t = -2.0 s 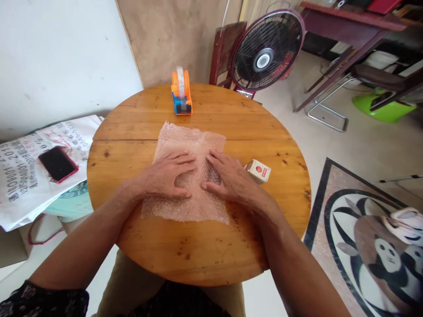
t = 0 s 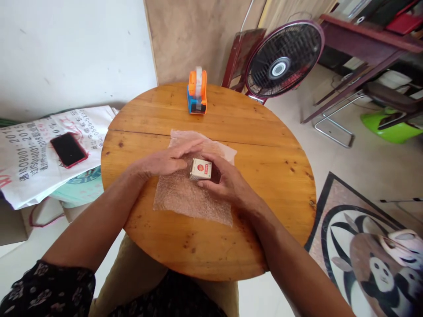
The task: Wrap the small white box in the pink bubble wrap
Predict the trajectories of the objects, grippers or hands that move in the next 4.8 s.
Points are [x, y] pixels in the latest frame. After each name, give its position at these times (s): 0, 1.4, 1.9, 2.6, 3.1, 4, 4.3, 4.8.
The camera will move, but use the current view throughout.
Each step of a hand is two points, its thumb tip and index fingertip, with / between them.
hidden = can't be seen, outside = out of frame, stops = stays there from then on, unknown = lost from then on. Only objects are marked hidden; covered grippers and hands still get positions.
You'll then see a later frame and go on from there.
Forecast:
pink bubble wrap sheet: [196, 179] [202, 174] [208, 158] [205, 158] [204, 159] [192, 158] [192, 157] [197, 152]
left hand: [186, 164]/[205, 139] [183, 208]/[191, 203] [197, 164]/[193, 163] [198, 165]/[196, 168] [199, 166]/[193, 164] [173, 163]/[167, 159] [179, 169]/[168, 166] [191, 163]/[185, 165]
right hand: [201, 182]/[198, 156] [221, 146]/[213, 132] [245, 146]/[217, 141] [214, 163]/[218, 167] [213, 161]/[218, 162] [201, 179]/[192, 167] stops

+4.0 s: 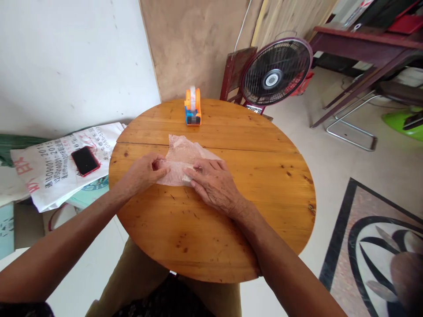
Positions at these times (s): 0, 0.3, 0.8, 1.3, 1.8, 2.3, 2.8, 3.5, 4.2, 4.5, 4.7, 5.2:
pink bubble wrap sheet: [186, 164] [185, 163] [189, 158] [194, 160] [199, 160] [201, 160] [207, 165] [210, 168] [208, 165] [205, 164] stops
small white box with red logo: [188, 175] [187, 175] hidden hidden hidden [197, 176] stops
left hand: [168, 168]/[164, 166] [173, 173]/[164, 171] [182, 168]/[178, 170] [188, 166]/[185, 167] [189, 173]/[192, 173] [191, 173]/[196, 176] [191, 174]/[198, 170] [192, 175]/[201, 166] stops
right hand: [193, 182]/[185, 172] [192, 181]/[185, 173] [190, 181]/[184, 172] [191, 181]/[185, 172] [194, 182]/[192, 155] [204, 181]/[200, 154] [212, 161]/[203, 154] [209, 142]/[199, 139] [220, 167]/[223, 152] [214, 176]/[228, 160] [213, 174]/[218, 162] [211, 176]/[211, 168]

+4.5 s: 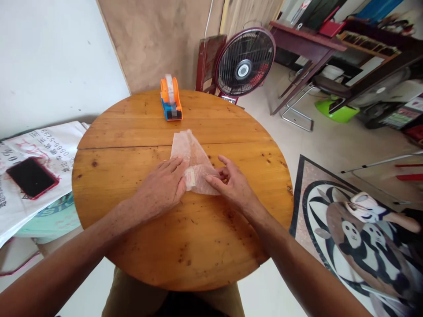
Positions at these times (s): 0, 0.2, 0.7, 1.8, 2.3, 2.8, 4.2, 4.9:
pink bubble wrap sheet: [194, 164] [195, 163] [192, 163] [181, 159] [182, 159] [186, 162] [187, 166] [187, 166]
left hand: [183, 178]/[188, 164] [183, 177]/[188, 164] [183, 177]/[188, 166] [174, 173]/[178, 152] [189, 170]/[178, 178] [186, 178]/[180, 176] [187, 180]/[182, 174] [189, 179]/[192, 165]
right hand: [205, 176]/[216, 155] [204, 173]/[206, 159] [202, 176]/[201, 166] [187, 183]/[179, 160] [195, 181]/[182, 154] [205, 154]/[194, 137] [184, 138]/[184, 141] [189, 136]/[200, 146]

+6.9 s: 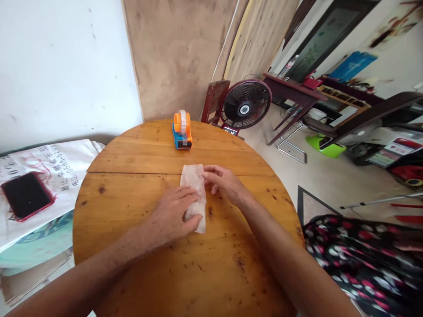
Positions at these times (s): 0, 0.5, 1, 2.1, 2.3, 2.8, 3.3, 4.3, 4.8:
pink bubble wrap sheet: [194, 197] [195, 197] [194, 195] [196, 221] [192, 224] [192, 224] [198, 206] [201, 212] [206, 209]
small white box with red logo: hidden hidden hidden hidden hidden hidden [196, 212] [203, 215] [206, 212]
left hand: [196, 214]/[201, 201] [197, 212]/[202, 198] [195, 213]/[198, 209] [185, 217]/[191, 211] [182, 232]/[192, 210] [183, 223]/[195, 211] [200, 203]/[200, 201] [205, 222]/[194, 181] [205, 216]/[204, 188]
right hand: [201, 173]/[202, 171] [191, 172]/[199, 176] [192, 170]/[201, 174] [200, 221]/[192, 222] [200, 227]/[190, 228] [201, 236]/[188, 230] [199, 218]/[197, 195] [208, 199]/[206, 201] [215, 191]/[208, 195]

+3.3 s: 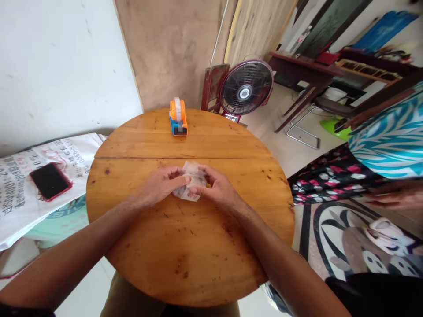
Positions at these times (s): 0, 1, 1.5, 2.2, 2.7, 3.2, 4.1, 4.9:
pink bubble wrap sheet: [190, 181] [193, 186] [197, 183] [194, 186] [193, 188] [191, 186] [184, 182] [181, 177]
small white box with red logo: [188, 186] [194, 189] [197, 186] [194, 190] [193, 191] [192, 189] [185, 184] [182, 178]
left hand: [191, 178]/[193, 179] [196, 193]/[189, 162] [195, 188]/[196, 167] [197, 188]/[194, 176] [197, 187]/[193, 179] [196, 186]/[192, 178] [186, 174]/[185, 173] [183, 169]/[182, 168]
right hand: [189, 189]/[189, 172] [197, 173]/[197, 177] [203, 166]/[199, 171] [200, 171]/[194, 178] [196, 173]/[191, 178] [199, 171]/[195, 174] [194, 182]/[184, 177] [189, 188]/[184, 175]

